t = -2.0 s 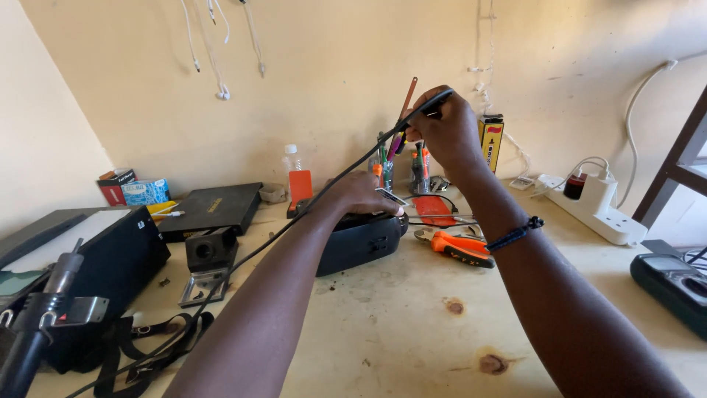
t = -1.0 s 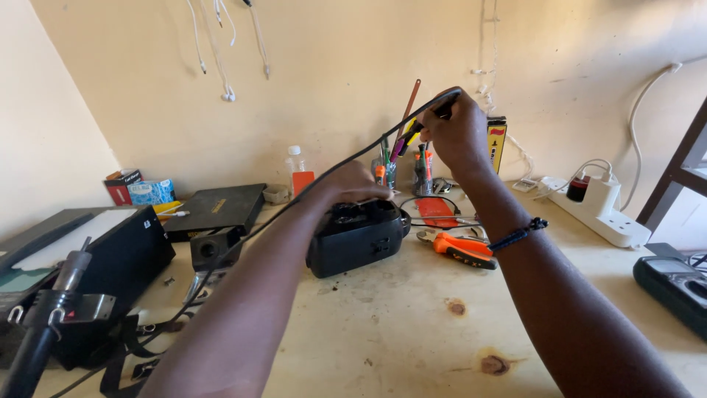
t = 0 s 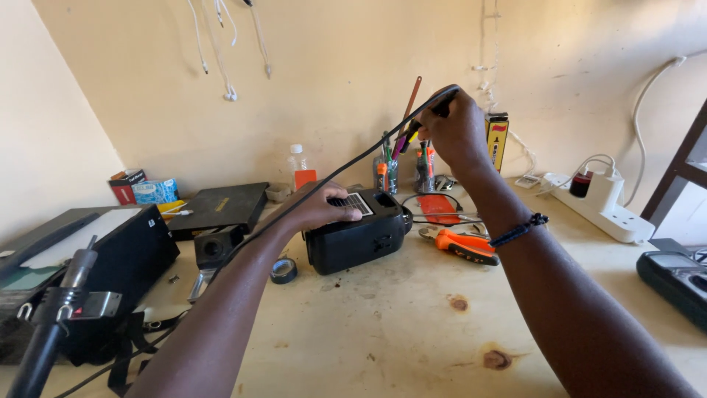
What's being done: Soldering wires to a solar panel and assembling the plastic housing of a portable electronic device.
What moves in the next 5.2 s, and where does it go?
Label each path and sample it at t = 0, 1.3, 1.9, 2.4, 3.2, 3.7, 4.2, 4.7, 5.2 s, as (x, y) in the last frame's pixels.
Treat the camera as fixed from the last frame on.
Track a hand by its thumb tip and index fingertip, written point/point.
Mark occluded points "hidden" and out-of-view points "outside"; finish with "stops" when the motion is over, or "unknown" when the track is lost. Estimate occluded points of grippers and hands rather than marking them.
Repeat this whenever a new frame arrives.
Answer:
black soldering iron: (440, 106) (373, 125) (252, 181) (200, 216) (178, 256) stops
black portable speaker with handle: (356, 234) (369, 245) (361, 262) (390, 228) (353, 233) (345, 204) stops
small white-edged solar panel: (351, 205) (362, 218) (369, 216) (374, 214) (351, 209) stops
left hand: (361, 214)/(348, 194) (354, 219)/(355, 209) (345, 221)/(336, 207) (357, 212)/(361, 201) (339, 211)/(319, 214) (343, 223)/(309, 200) (351, 198)/(331, 197) (351, 199)/(330, 196) (357, 233)/(313, 197)
right hand: (422, 115)/(424, 112) (364, 118)/(373, 117) (238, 168)/(244, 172) (193, 225)/(195, 223) (357, 196)/(384, 201) (350, 199)/(370, 165) (357, 197)/(376, 167) (354, 206)/(375, 167) (356, 229)/(376, 170)

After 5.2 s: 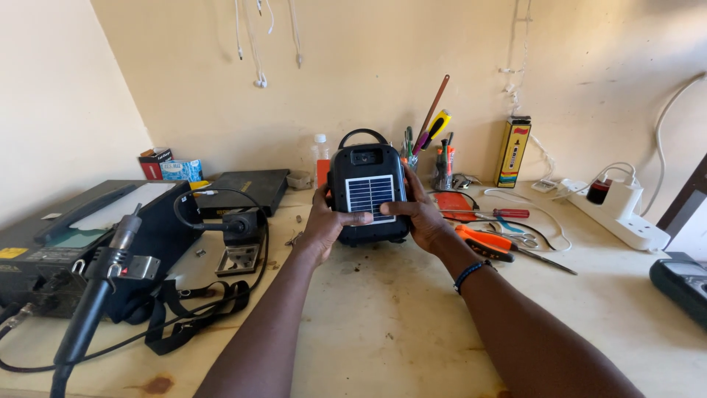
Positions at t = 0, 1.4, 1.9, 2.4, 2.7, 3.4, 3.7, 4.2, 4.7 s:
black portable speaker with handle: (368, 193) (339, 181) (314, 169) (316, 176) (317, 177) (364, 196) stops
small white-edged solar panel: (371, 199) (351, 184) (334, 172) (335, 178) (335, 181) (373, 207) stops
left hand: (377, 218)/(336, 183) (353, 172)/(322, 172) (332, 170)/(285, 177) (333, 176)/(283, 181) (333, 180)/(284, 179) (378, 199)/(353, 184) (370, 195)/(342, 180) stops
right hand: (377, 214)/(397, 162) (374, 198)/(389, 188) (339, 226)/(340, 229) (402, 195)/(401, 199) (454, 184)/(449, 191) (379, 189)/(381, 174) (376, 191)/(379, 176) (377, 192)/(381, 175) (363, 218)/(371, 189)

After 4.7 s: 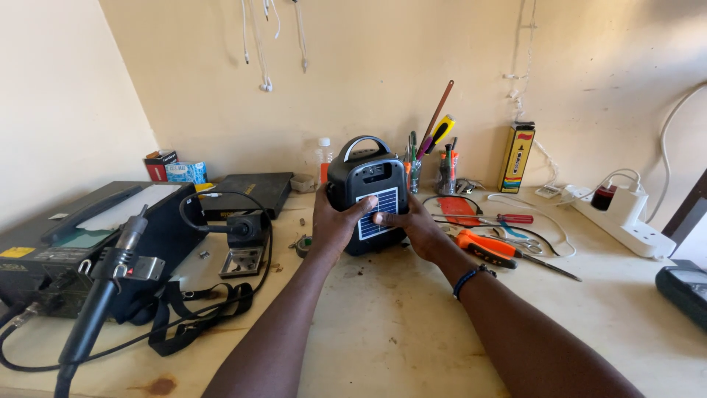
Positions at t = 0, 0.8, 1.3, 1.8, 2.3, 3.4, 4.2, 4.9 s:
left hand: (380, 199)/(343, 180) (378, 199)/(346, 181) (379, 199)/(346, 179) (379, 202)/(347, 180) (379, 201)/(348, 180) (380, 199)/(344, 179) (395, 196)/(350, 173) (363, 182)/(336, 183)
right hand: (367, 220)/(375, 192) (368, 220)/(377, 193) (367, 221)/(378, 194) (367, 220)/(377, 192) (367, 220)/(377, 192) (368, 220)/(377, 192) (393, 187)/(380, 187) (411, 176)/(383, 186)

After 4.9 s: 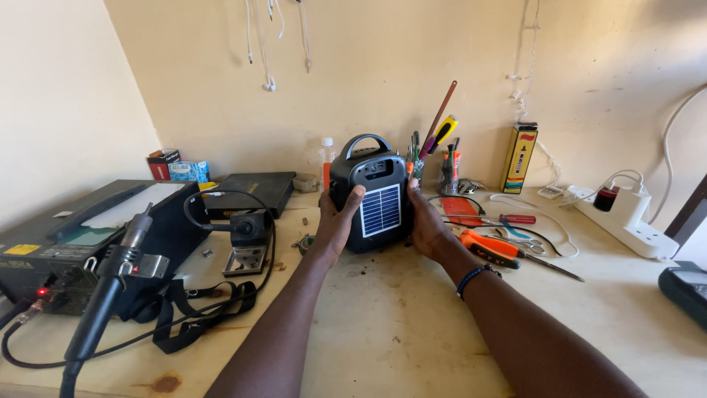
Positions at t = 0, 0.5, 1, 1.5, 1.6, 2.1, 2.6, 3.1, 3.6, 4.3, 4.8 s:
small white-edged solar panel: (380, 210) (381, 211) (378, 215) (368, 218) (367, 217) (362, 216) (369, 219) (376, 218) stops
white charging cable: (556, 221) (556, 221) (556, 221) (556, 221) (556, 221) (556, 221) (556, 221) (556, 221) (556, 221) (493, 197) (547, 200)
short black cable: (534, 232) (534, 232) (534, 232) (534, 232) (534, 232) (534, 232) (534, 232) (534, 232) (534, 232) (534, 232) (510, 206)
left hand: (366, 181)/(338, 182) (383, 200)/(340, 185) (382, 208)/(345, 186) (369, 206)/(348, 183) (368, 207)/(347, 183) (360, 200)/(339, 181) (367, 205)/(339, 178) (374, 215)/(338, 181) (385, 197)/(343, 169) (377, 188)/(338, 167) (376, 187)/(338, 166)
right hand: (413, 176)/(386, 185) (413, 176)/(385, 185) (418, 174)/(391, 183) (410, 179)/(393, 191) (407, 180)/(392, 190) (377, 226)/(380, 186) (389, 239)/(383, 192) (395, 228)/(385, 192) (461, 190)/(453, 179) (482, 227)/(491, 226) (530, 166)/(511, 158)

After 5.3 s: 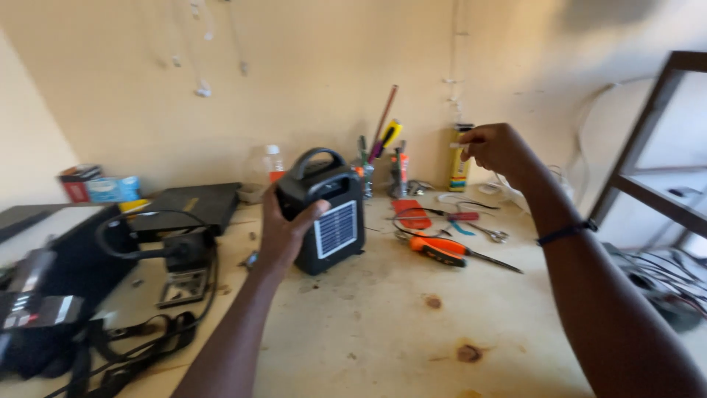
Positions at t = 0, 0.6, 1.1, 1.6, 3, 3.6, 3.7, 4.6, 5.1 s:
black portable speaker with handle: (324, 217) (308, 211) (305, 211) (306, 211) (310, 210) (312, 210) (312, 210) (303, 211) (298, 209)
small white-edged solar panel: (336, 229) (324, 219) (322, 222) (324, 226) (330, 227) (332, 228) (332, 228) (324, 217) (318, 209)
white charging cable: (497, 179) (421, 230) (418, 235) (421, 236) (419, 226) (419, 228) (419, 228) (362, 207) (362, 207)
short black cable: (418, 212) (443, 221) stops
left hand: (330, 205)/(291, 178) (310, 189)/(263, 173) (311, 191)/(261, 174) (319, 194)/(265, 175) (326, 196)/(272, 172) (328, 197)/(274, 171) (327, 195)/(274, 170) (319, 196)/(259, 179) (305, 184)/(252, 176)
right hand: (467, 150)/(459, 141) (331, 174)/(328, 175) (328, 174)/(327, 176) (327, 175)/(323, 177) (333, 173)/(334, 182) (333, 175)/(338, 181) (334, 175)/(338, 182) (387, 175)/(372, 174) (324, 283)/(308, 210)

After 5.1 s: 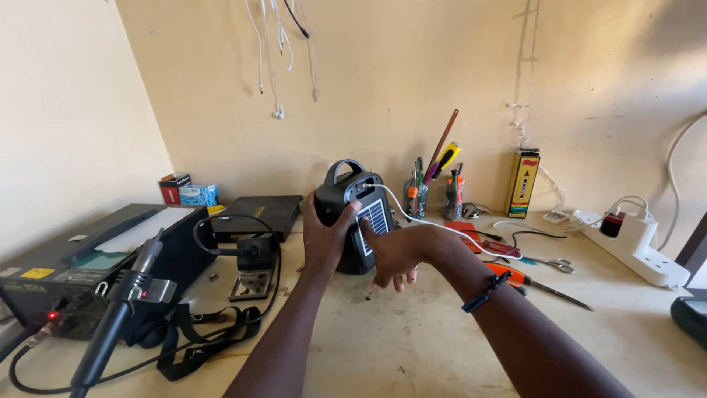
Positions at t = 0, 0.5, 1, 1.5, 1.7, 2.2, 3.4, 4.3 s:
black portable speaker with handle: (353, 221) (347, 221) (352, 221) (361, 220) (364, 221) (362, 221) (366, 223) (370, 224)
small white-edged solar panel: (372, 222) (367, 219) (376, 218) (386, 217) (389, 217) (386, 213) (391, 228) (385, 228)
left hand: (363, 198)/(315, 188) (366, 210)/(314, 197) (374, 209)/(315, 202) (386, 217)/(330, 200) (388, 219)/(334, 199) (386, 220)/(333, 201) (390, 220)/(337, 196) (370, 213)/(336, 195)
right hand: (374, 293)/(362, 223) (383, 289)/(361, 241) (389, 292)/(382, 278) (390, 297)/(388, 281) (389, 296)/(387, 279) (393, 261)/(389, 254) (398, 250)/(382, 226) (433, 192)/(418, 187)

